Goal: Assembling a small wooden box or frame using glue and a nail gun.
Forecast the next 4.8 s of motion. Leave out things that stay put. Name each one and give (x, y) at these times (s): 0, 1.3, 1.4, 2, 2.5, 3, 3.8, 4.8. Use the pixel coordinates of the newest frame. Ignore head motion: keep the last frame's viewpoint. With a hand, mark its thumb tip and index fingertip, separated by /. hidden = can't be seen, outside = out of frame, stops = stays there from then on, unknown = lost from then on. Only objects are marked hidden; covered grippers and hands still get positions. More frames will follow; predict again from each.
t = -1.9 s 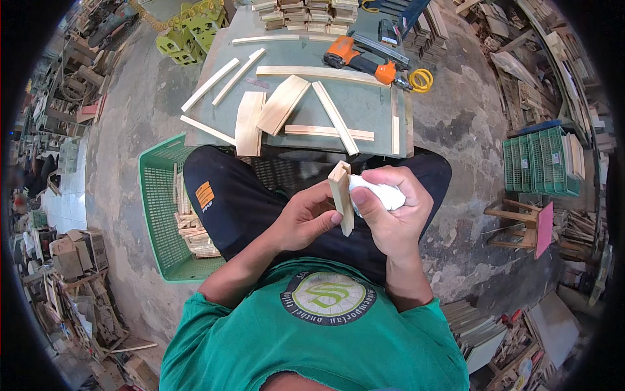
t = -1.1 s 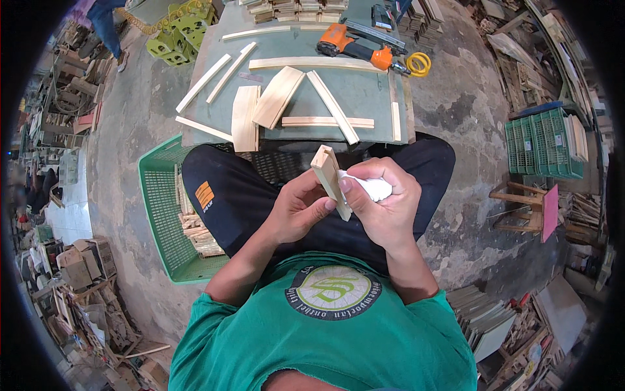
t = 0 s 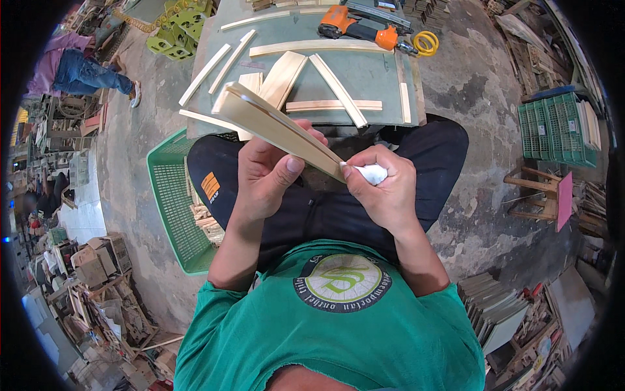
white plastic glue pouch: (370, 174) (380, 165) (384, 162) (383, 137) (346, 125) (324, 134) (403, 110) (410, 111)
narrow grooved wooden strip: (285, 133) (275, 77) stops
narrow grooved wooden strip: (339, 90) (339, 90) (339, 90) (330, 83) (310, 135) (295, 155) (362, 145) (403, 145)
left hand: (297, 161)/(306, 121) (286, 77)/(271, 73) (300, 72)/(283, 69) (340, 69)/(338, 64) (295, 104)/(323, 104) (274, 120)/(294, 113) (348, 112)/(370, 115) (404, 111)/(397, 118)
right hand: (344, 168)/(350, 167) (395, 146)/(378, 142) (394, 146)/(380, 140) (384, 119)/(378, 115) (344, 106)/(340, 101) (322, 106)/(319, 103) (411, 107)/(407, 94) (490, 196)/(484, 187)

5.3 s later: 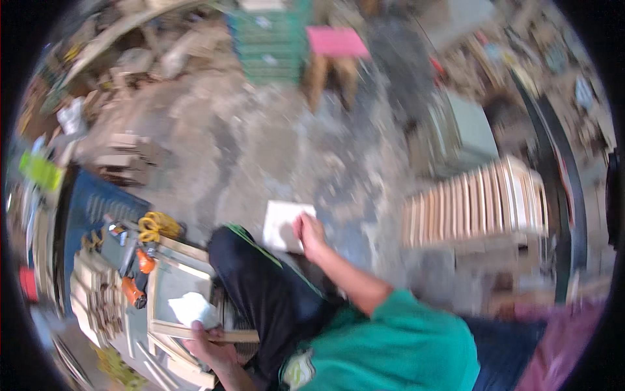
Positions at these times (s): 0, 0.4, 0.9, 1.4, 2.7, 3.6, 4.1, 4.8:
white plastic glue pouch: (193, 310) (203, 314) (194, 366) (199, 356) (159, 326) (165, 329) (185, 322) (154, 336)
narrow grooved wooden strip: (203, 333) (212, 332) (211, 379) (212, 375) (177, 347) (187, 364) (195, 363) (173, 345)
left hand: (187, 325)/(185, 317) (207, 325)/(199, 320) (197, 370)/(192, 367) (199, 361)/(196, 361) (169, 338)/(170, 332) (175, 376)/(170, 358) (188, 378)/(178, 359) (156, 354)/(153, 330)
right hand: (300, 212)/(295, 221) (242, 150)/(240, 163) (78, 183)/(90, 200) (80, 132)/(96, 129) (156, 334)/(149, 318) (147, 324)/(145, 317) (168, 314)/(165, 312) (94, 246)/(109, 253)

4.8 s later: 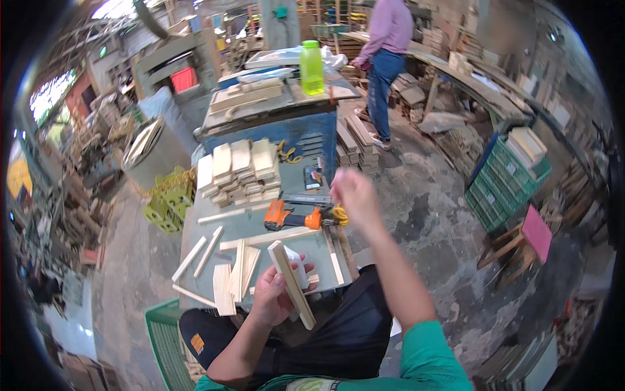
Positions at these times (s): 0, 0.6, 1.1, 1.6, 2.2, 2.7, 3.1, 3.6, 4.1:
white plastic glue pouch: (296, 266) (330, 274) (339, 277) (324, 264) (312, 290) (264, 312) (266, 319) (279, 317) (288, 303)
narrow grooved wooden strip: (291, 284) (324, 286) (334, 291) (323, 293) (263, 313) (255, 317) (260, 320) (266, 318) (269, 315)
left hand: (281, 275)/(295, 261) (321, 273)/(329, 272) (331, 282)/(338, 280) (316, 292)/(326, 281) (257, 312)/(265, 298) (250, 320)/(256, 302) (259, 326)/(263, 310) (265, 326)/(270, 315) (270, 319)/(269, 308)
right hand: (335, 176)/(332, 192) (384, 120)/(392, 127) (369, 121)/(373, 129) (318, 267)/(311, 268) (320, 263)/(310, 269) (255, 305)/(259, 297) (253, 320)/(257, 310) (261, 315)/(269, 309) (281, 296)/(281, 288)

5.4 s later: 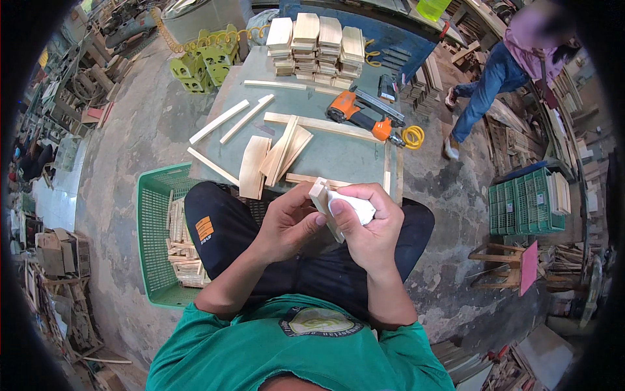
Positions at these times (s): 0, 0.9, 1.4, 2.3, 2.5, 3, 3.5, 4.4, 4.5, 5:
white plastic glue pouch: (353, 208) (309, 170) (299, 142) (280, 90) (280, 87) (384, 137) (358, 184) (315, 188) (318, 186) (300, 191)
narrow grooved wooden strip: (326, 209) (305, 212) (270, 190) (312, 173) (323, 178) (315, 177) (306, 188) (279, 201) (282, 199) (248, 179)
left hand: (323, 218)/(331, 195) (322, 209)/(322, 179) (307, 160)/(311, 134) (401, 141)/(401, 137) (413, 142)/(415, 139) (358, 155)/(352, 144) (295, 182)/(300, 160) (263, 206)/(268, 179) (266, 205)/(271, 179) (248, 201)/(250, 166)
right hand: (330, 205)/(338, 194) (353, 174)/(353, 152) (351, 129)/(345, 114) (441, 119)/(423, 112) (440, 118)/(417, 108) (443, 127)/(428, 118) (352, 162)/(349, 148) (271, 196)/(278, 183) (275, 194)/(282, 182) (263, 196)/(269, 181)

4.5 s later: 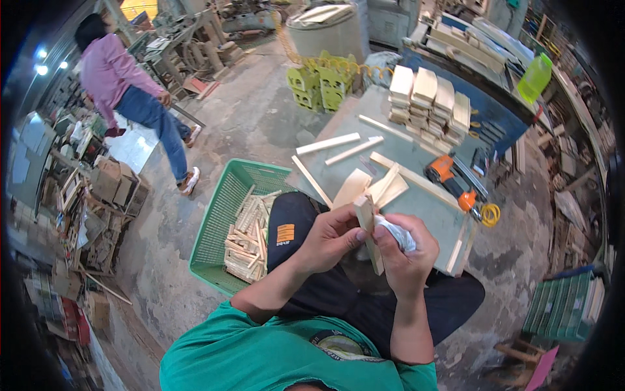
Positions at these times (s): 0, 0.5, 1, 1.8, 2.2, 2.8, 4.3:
white plastic glue pouch: (395, 233) (379, 232) (378, 237) (401, 263) (415, 268) (408, 297) (358, 125)
narrow grooved wooden strip: (369, 233) (346, 205) (334, 195) (338, 192) (334, 195) (360, 196) (330, 168)
left hand: (365, 233)/(375, 213) (355, 224)/(363, 196) (352, 217)/(358, 182) (336, 193)/(347, 161) (324, 173)/(339, 156) (373, 170)/(370, 172) (303, 134)/(302, 124)
right hand: (377, 226)/(386, 218) (372, 224)/(382, 214) (376, 230)/(385, 224) (392, 251)/(398, 249) (410, 254)/(412, 253) (422, 279)/(415, 275) (430, 339)/(429, 341)

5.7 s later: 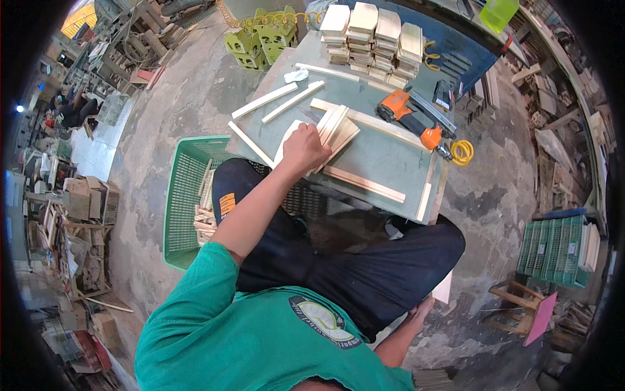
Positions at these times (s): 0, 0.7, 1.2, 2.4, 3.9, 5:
narrow grooved wooden strip: (330, 131) (300, 102) (289, 108) stops
narrow grooved wooden strip: (320, 127) (292, 99) (276, 109) stops
square pale plywood panel: (441, 288) (506, 250) (453, 187) (422, 205) (407, 194) (314, 159)
wide curved wooden side piece: (341, 138) (341, 138) (334, 136) (329, 192) (324, 198) (250, 190)
left hand: (327, 146)/(311, 135) (309, 117)/(298, 106) (340, 139)/(340, 124) (302, 157)/(345, 163) (302, 165)/(340, 171) (223, 173)/(261, 166)
right hand: (434, 289)/(428, 288) (490, 290)/(493, 274) (432, 231)/(440, 216) (406, 246)/(410, 229) (411, 232)/(410, 218) (321, 80)/(329, 75)

